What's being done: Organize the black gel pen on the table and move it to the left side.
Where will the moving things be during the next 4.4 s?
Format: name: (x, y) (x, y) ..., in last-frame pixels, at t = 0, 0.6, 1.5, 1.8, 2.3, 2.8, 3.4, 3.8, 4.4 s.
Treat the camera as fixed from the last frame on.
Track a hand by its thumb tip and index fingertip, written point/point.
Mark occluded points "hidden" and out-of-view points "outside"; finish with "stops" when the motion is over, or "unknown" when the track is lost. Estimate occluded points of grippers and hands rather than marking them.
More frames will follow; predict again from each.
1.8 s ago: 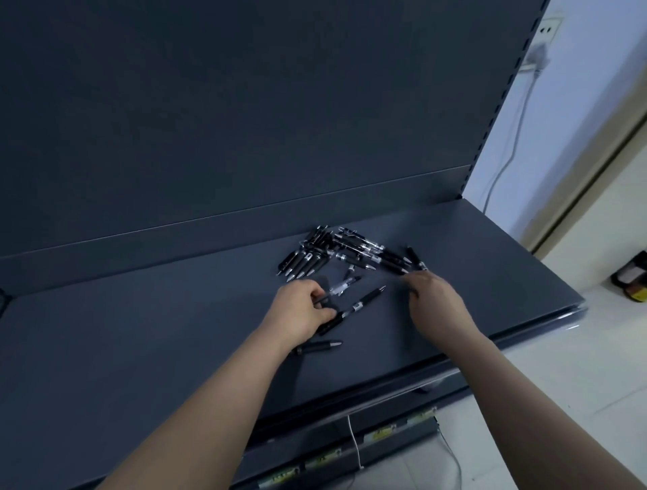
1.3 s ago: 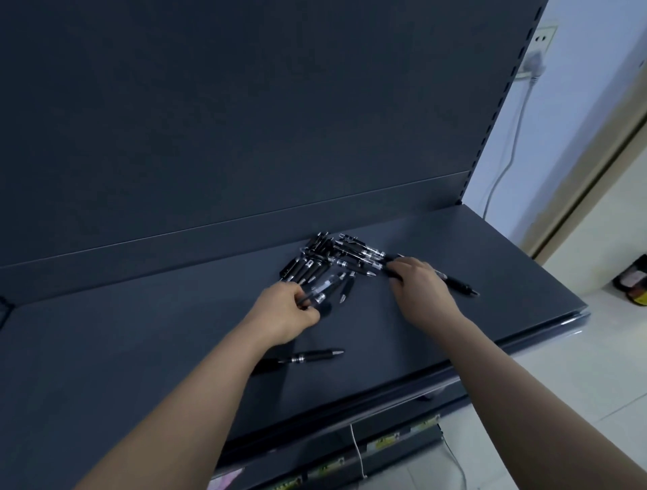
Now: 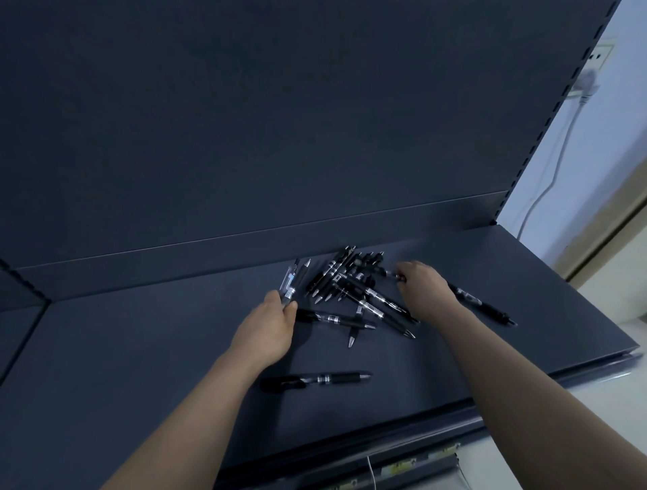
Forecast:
small bunch of black gel pens: (291, 283) (289, 285) (269, 294) (169, 317) outside outside outside outside outside
small bunch of black gel pens: (378, 303) (377, 302) (357, 292) (275, 296) (16, 354) outside outside outside outside
left hand: (292, 298)/(281, 314) (290, 300)/(280, 317) (280, 314)/(265, 327) (180, 335)/(175, 351) outside outside outside outside outside
right hand: (405, 281)/(400, 280) (383, 302)/(387, 303) (370, 316)/(368, 308) (287, 322)/(285, 293) (2, 387)/(25, 339) outside outside outside outside

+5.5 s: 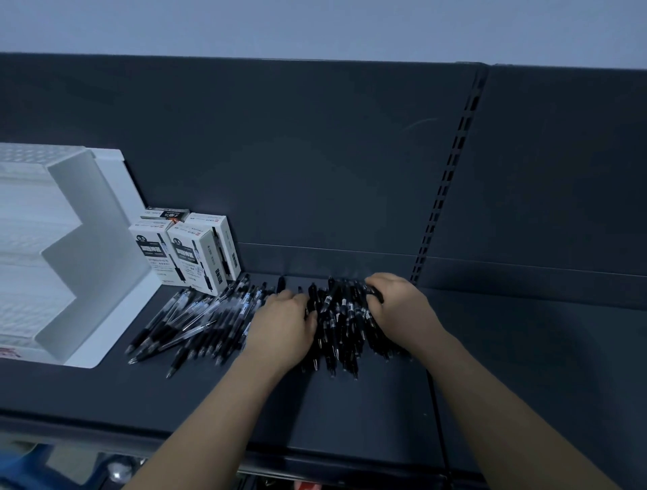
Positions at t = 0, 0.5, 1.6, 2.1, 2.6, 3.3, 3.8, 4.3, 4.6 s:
left hand: (315, 306)/(307, 296) (304, 311)/(296, 296) (526, 344)/(500, 314) outside outside outside outside outside outside
right hand: (371, 291)/(365, 276) (350, 292)/(349, 267) (580, 342)/(565, 321) outside outside outside outside outside outside

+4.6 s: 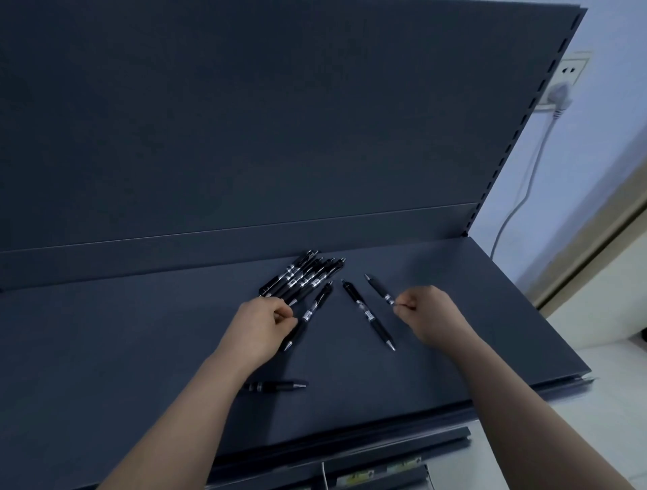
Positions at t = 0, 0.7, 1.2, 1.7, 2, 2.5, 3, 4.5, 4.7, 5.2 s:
black gel pen: (391, 301) (376, 307) (384, 331) stops
black gel pen: (308, 315) (293, 314) (324, 310) (330, 301) (341, 299) (335, 296) hidden hidden hidden hidden
black gel pen: (369, 315) (363, 318) (347, 310) (342, 290) (349, 289) (340, 282) hidden hidden hidden hidden
handful of black gel pens: hidden hidden hidden hidden hidden hidden (326, 284) (336, 291) (343, 293) (358, 293)
left hand: (293, 318)/(294, 319) (290, 333)/(290, 320) (321, 331)/(317, 324) (329, 316)/(326, 306) (297, 290)/(280, 286) (289, 282)/(280, 285) (267, 291)/(264, 286) (289, 285)/(276, 279) (306, 288)/(286, 283) (305, 293)/(294, 291)
right hand: (398, 306)/(401, 318) (370, 327)/(383, 333) (348, 316)/(343, 295) (330, 297)/(334, 304) (343, 297)/(359, 292) (336, 287)/(343, 285) (309, 279)/(327, 288) (322, 286)/(337, 293) (328, 287)/(344, 295) (342, 288)/(362, 297)

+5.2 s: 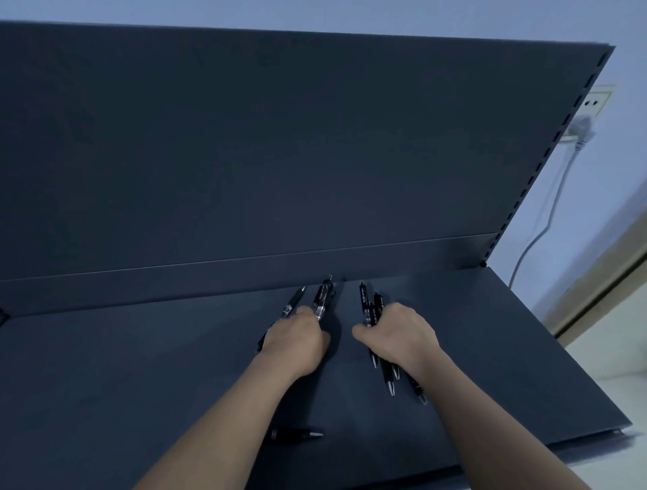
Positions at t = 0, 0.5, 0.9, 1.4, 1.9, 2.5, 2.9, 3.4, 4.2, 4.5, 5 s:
black gel pen: (283, 435) (283, 435) (283, 435) (283, 435) (283, 435) (283, 435) (283, 435) (283, 435) (289, 308) (287, 305) (189, 339)
black gel pen: (413, 384) (413, 384) (413, 384) (413, 384) (413, 384) (413, 384) (413, 384) (413, 384) (388, 341) (364, 336) (247, 357)
handful of black gel pens: (320, 307) (134, 330) outside outside hidden hidden hidden hidden hidden hidden hidden
handful of black gel pens: (377, 331) (232, 339) outside outside outside hidden hidden hidden hidden hidden hidden
black gel pen: (286, 311) (286, 311) (286, 311) (286, 311) (286, 311) (286, 311) (286, 311) (286, 311) (288, 306) (286, 306) (189, 337)
left hand: (321, 328)/(309, 325) (138, 355)/(126, 367) outside outside outside outside outside (202, 429)/(205, 398) (282, 332)/(269, 321) (270, 327)/(266, 336) (180, 369)/(184, 381)
right hand: (361, 325)/(382, 336) (221, 348)/(243, 349) outside outside outside outside outside (242, 409)/(264, 362) (396, 360)/(395, 352) (372, 342)/(370, 333) (246, 352)/(244, 347)

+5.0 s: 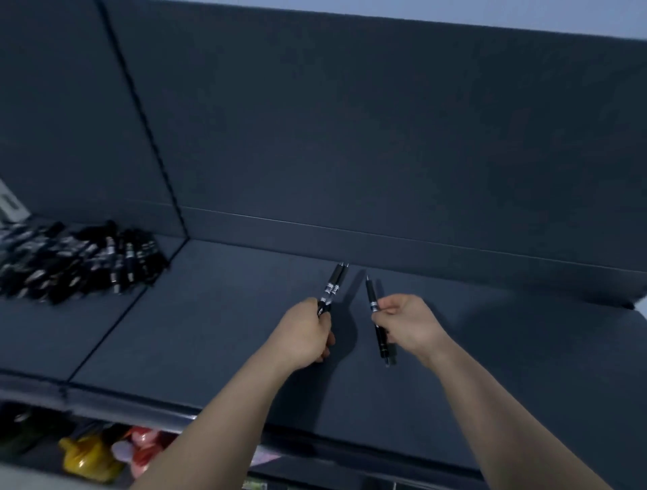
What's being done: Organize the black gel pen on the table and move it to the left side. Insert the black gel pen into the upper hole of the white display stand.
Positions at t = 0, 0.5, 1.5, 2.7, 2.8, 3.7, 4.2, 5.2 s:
black gel pen: (331, 290) (127, 296) hidden hidden hidden hidden hidden hidden
black gel pen: (377, 319) (172, 283) hidden hidden hidden hidden hidden hidden
black gel pen: (327, 289) (144, 294) hidden hidden hidden hidden hidden hidden
left hand: (324, 311)/(325, 322) (136, 316)/(125, 334) (18, 266)/(13, 254) (22, 254)/(30, 251) (2, 251)/(11, 251) outside outside outside
right hand: (375, 315)/(372, 311) (153, 279)/(163, 304) (86, 243)/(93, 220) (74, 236)/(126, 226) (63, 237)/(109, 226) outside outside outside

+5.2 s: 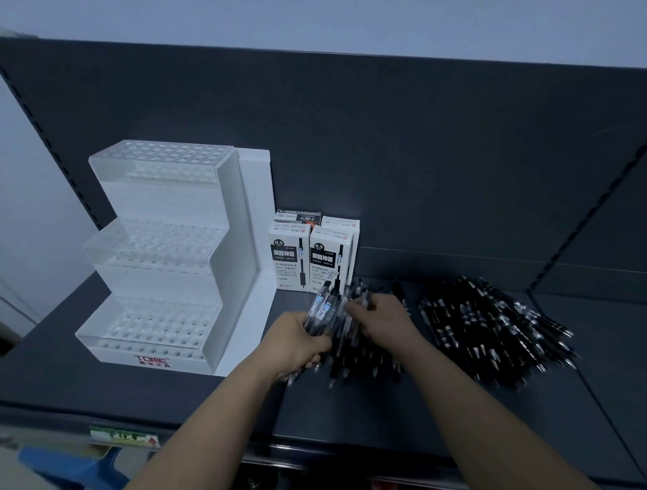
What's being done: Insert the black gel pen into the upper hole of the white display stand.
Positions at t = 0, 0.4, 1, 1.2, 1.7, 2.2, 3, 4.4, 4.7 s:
bunch of clear-barrel gel pens: (319, 315) (298, 287) (116, 227) (56, 225) (61, 230) (61, 229) (61, 225) (60, 223) (43, 213)
clear-barrel black gel pen: (347, 321) (314, 287) (182, 203) (96, 172) (63, 176) (64, 195) (51, 192) stops
clear-barrel black gel pen: (362, 318) (339, 287) (228, 209) (162, 185) (122, 182) (116, 197) (108, 174) (113, 204) (89, 191)
left hand: (322, 343)/(322, 341) (306, 317)/(302, 317) (134, 244)/(127, 252) (81, 239)/(68, 254) (94, 239)/(72, 251) (96, 238)/(74, 250) (95, 241)/(67, 248) (86, 230)/(73, 245) (65, 216)/(76, 236)
right hand: (346, 302)/(358, 316) (320, 266)/(332, 286) (218, 181)/(223, 202) (152, 153)/(156, 172) (106, 157)/(120, 172) (107, 183)/(113, 201) (115, 165)/(113, 168) (124, 201)/(133, 217) (77, 209)/(78, 213)

